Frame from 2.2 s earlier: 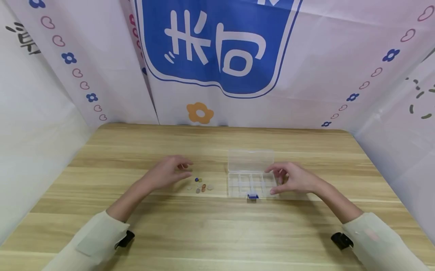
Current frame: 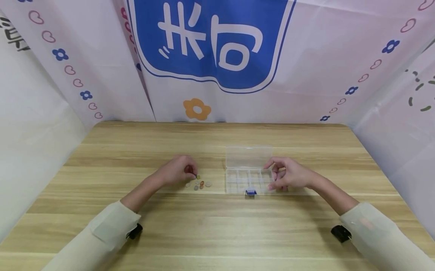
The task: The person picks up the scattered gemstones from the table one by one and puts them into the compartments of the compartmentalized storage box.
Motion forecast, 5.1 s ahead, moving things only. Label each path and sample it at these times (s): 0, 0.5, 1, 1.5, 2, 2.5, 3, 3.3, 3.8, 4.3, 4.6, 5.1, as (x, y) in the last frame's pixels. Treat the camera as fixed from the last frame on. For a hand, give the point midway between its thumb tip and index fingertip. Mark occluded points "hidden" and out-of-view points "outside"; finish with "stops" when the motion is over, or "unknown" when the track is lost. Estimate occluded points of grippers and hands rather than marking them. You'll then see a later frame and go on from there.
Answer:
dark blue gemstone: (196, 176) (196, 176) (198, 171) (204, 170) (209, 169) (216, 169) (220, 168) (223, 168) (229, 168) (234, 169) (236, 169) (243, 169)
left hand: (190, 177) (189, 176) (191, 172) (198, 172) (204, 170) (211, 169) (215, 168) (217, 168) (224, 169) (228, 169) (230, 169) (237, 169)

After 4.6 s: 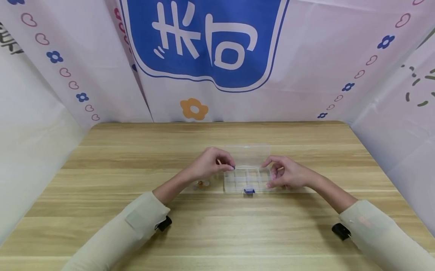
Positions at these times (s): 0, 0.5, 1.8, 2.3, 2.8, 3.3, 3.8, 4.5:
dark blue gemstone: (234, 168) (240, 168) (252, 170) (256, 171) (259, 171) (263, 170) stops
left hand: (228, 169) (235, 169) (245, 171) (249, 172) (253, 173) (257, 171) (259, 169) (244, 170)

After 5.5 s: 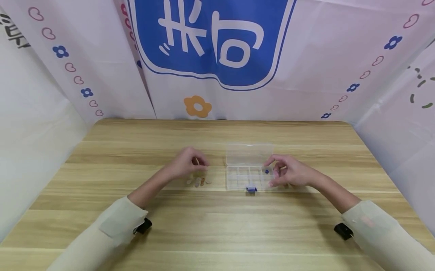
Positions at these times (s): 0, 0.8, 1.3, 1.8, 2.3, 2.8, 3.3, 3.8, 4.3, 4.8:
yellow gemstone: (200, 175) (200, 175) (200, 175) (201, 176) (201, 176) (201, 177) (203, 177) (206, 172) (212, 171) (218, 169)
left hand: (202, 168) (195, 174) (196, 174) (196, 176) (195, 177) (195, 178) (196, 178) (200, 174) (206, 172) (212, 170)

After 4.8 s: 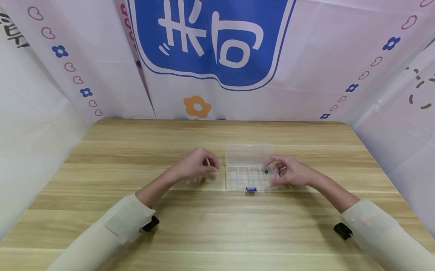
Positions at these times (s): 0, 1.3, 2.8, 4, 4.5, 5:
yellow gemstone: (217, 169) (236, 170) (251, 172) (259, 173) (262, 174) (265, 175)
left hand: (211, 170) (230, 171) (245, 173) (252, 174) (255, 175) (258, 176)

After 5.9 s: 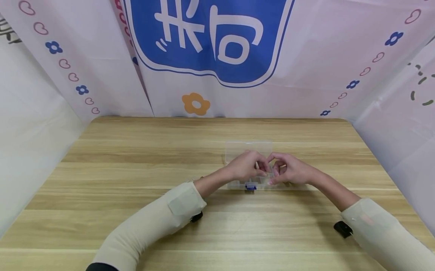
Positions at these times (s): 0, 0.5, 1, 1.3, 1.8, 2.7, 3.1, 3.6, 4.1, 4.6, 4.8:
pale translucent gemstone: hidden hidden hidden hidden hidden hidden hidden (196, 178) (197, 173) (205, 169) (207, 169)
left hand: (261, 175) (255, 172) (244, 172) (237, 170) (226, 170) (204, 170) (193, 177) (189, 179) (190, 175) (199, 171) (201, 170)

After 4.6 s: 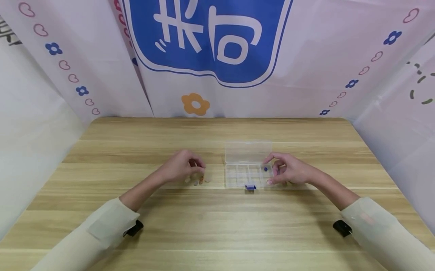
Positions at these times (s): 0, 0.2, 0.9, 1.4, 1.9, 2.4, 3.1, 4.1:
pale translucent gemstone: (205, 169) (207, 169) (221, 165) (230, 164) (239, 163) (245, 165) (252, 165) (254, 164)
left hand: (198, 171) (200, 170) (214, 166) (224, 165) (232, 165) (238, 166) (246, 166) (246, 164)

